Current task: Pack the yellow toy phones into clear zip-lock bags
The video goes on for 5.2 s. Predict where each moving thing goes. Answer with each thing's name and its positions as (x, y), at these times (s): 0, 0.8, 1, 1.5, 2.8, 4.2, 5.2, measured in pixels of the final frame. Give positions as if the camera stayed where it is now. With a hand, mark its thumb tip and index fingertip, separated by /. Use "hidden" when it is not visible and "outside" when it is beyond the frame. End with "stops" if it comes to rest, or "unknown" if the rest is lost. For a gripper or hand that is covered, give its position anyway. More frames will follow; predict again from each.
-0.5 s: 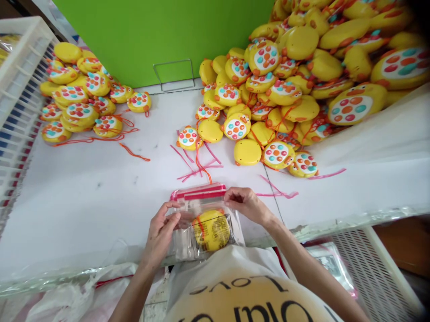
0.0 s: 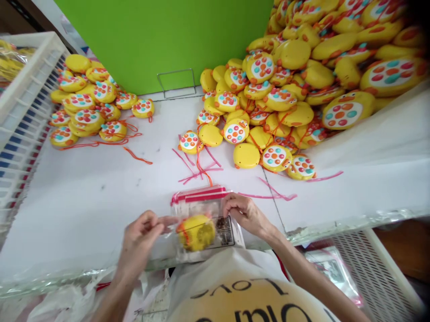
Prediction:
yellow toy phone: (211, 136) (214, 137) (215, 136) (212, 170) (217, 225) (237, 210) (238, 206)
yellow toy phone: (190, 142) (190, 142) (190, 142) (190, 142) (190, 142) (190, 142) (178, 129)
left hand: (161, 222)/(149, 231) (214, 151)/(219, 127) (214, 147)/(217, 125) (221, 183)/(204, 150) (221, 204)/(218, 210) (173, 150)/(174, 151) (187, 138)/(174, 120)
right hand: (233, 212)/(226, 219) (238, 216)/(229, 218) (237, 214)/(229, 215) (221, 185)/(219, 171) (233, 231)/(216, 208) (239, 221)/(238, 206) (243, 215)/(242, 201)

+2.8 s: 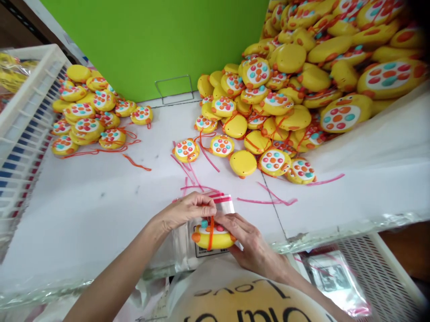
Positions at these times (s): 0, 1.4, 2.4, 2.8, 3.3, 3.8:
yellow toy phone: (214, 235) (235, 217) (237, 212) (231, 190) (205, 209) (211, 215)
yellow toy phone: (186, 150) (186, 150) (176, 136) (172, 139) stops
left hand: (219, 213)/(215, 218) (171, 157)/(172, 158) (185, 144)/(171, 127) (213, 222)/(216, 212) (207, 230)/(216, 225) (192, 209)/(193, 211)
right hand: (232, 239)/(212, 217) (238, 229)/(236, 213) (241, 222)/(241, 208) (240, 198)/(237, 186) (215, 217)/(208, 201) (220, 220)/(214, 208)

